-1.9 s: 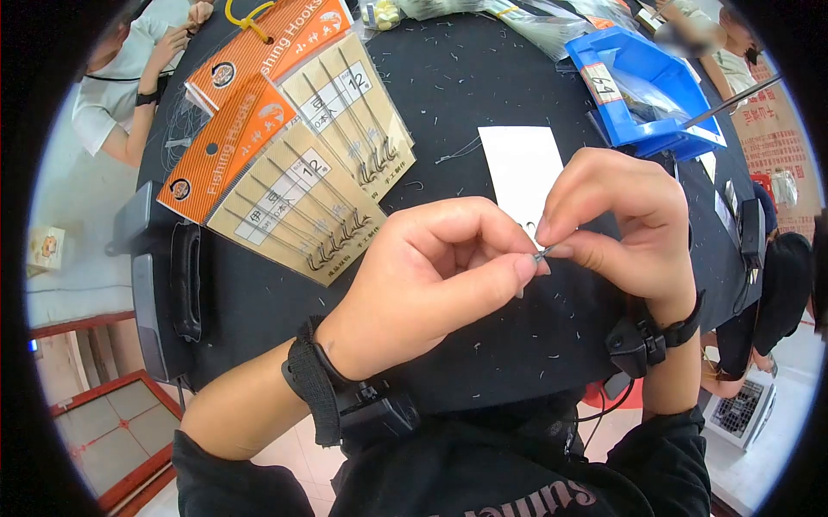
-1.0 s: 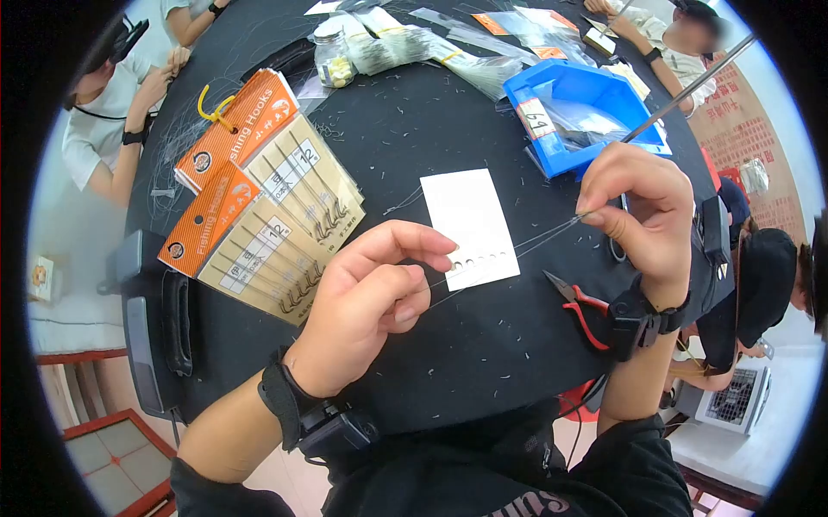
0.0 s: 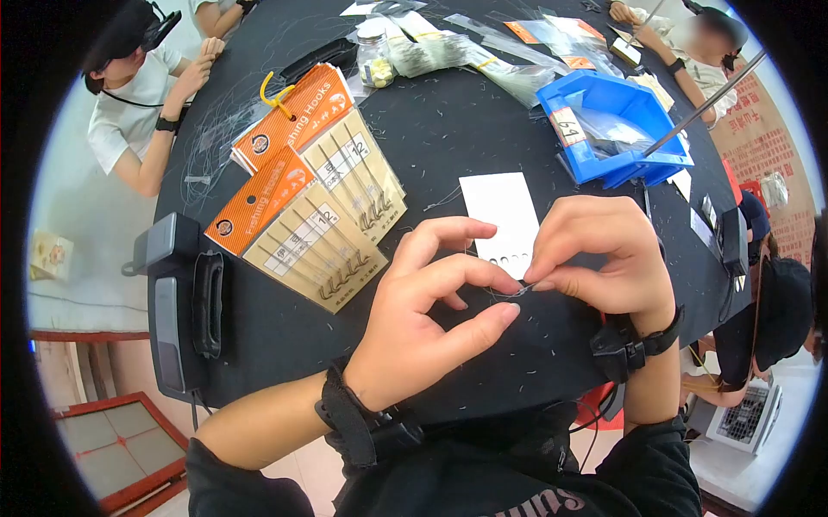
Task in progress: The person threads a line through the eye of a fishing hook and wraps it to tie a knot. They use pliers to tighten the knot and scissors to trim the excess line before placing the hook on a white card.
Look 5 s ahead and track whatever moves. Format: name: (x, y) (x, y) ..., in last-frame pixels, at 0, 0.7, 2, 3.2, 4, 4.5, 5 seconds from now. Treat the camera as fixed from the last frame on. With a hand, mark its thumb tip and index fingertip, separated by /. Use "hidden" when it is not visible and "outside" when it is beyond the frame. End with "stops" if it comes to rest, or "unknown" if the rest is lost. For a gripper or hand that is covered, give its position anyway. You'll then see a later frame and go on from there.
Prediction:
bunch of fishing hooks with thin line: (525, 288) (509, 276) (517, 293) (562, 234) (522, 282) (521, 282) (516, 286)
left hand: (499, 315)/(504, 288) (486, 293)/(486, 287) (496, 301)/(501, 296) (498, 297)/(513, 313) (504, 296)/(503, 289) (499, 296)/(495, 297) (502, 294)/(499, 297)
right hand: (542, 283)/(538, 273) (534, 286)/(537, 259) (528, 290)/(528, 275) (571, 235)/(570, 227) (528, 290)/(533, 275) (530, 286)/(530, 267) (532, 284)/(536, 273)

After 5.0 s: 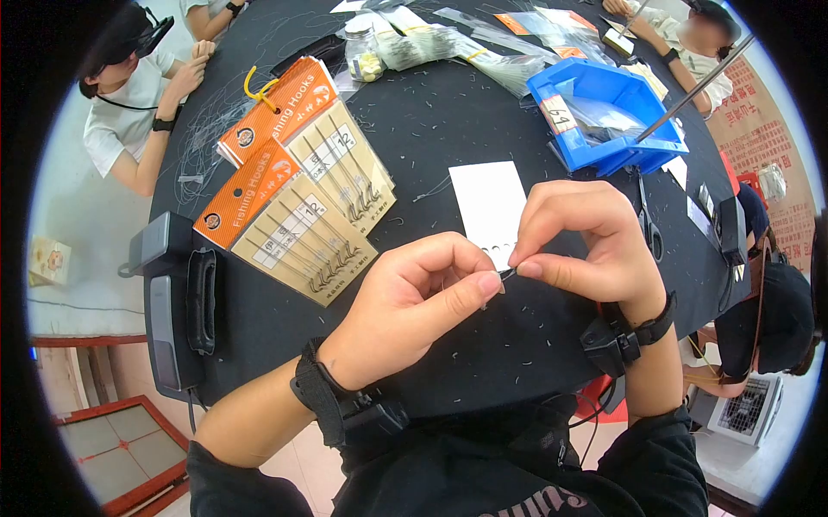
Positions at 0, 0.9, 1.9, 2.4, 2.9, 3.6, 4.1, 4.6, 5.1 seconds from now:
right hand: (523, 270)/(528, 259) (525, 270)/(532, 259) (528, 278)/(532, 271) (528, 283)/(537, 272) (526, 287)/(536, 280) (527, 289)/(537, 280) (531, 281)/(538, 275) unknown

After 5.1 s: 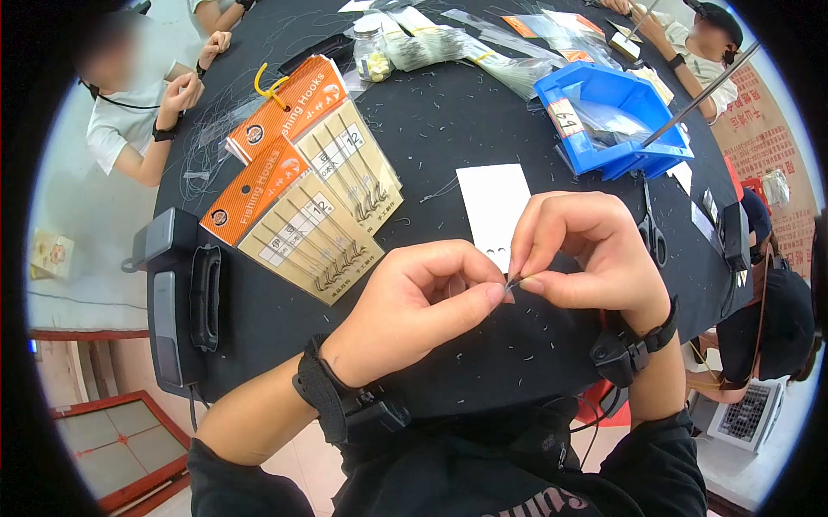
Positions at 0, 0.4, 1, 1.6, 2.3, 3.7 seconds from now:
bunch of fishing hooks with thin line: (511, 283) (515, 280) (510, 283) (571, 230) (593, 215) (506, 267)
left hand: (493, 292)/(493, 298) (493, 290)/(492, 299) (493, 294)/(491, 299) (491, 277)/(505, 269) (464, 251)/(483, 215) (492, 276)/(495, 278)
right hand: (531, 293)/(544, 277) (529, 283)/(529, 261) (521, 287)/(524, 271) (579, 229)/(584, 217) (600, 209)/(602, 202) (555, 196)/(551, 177)

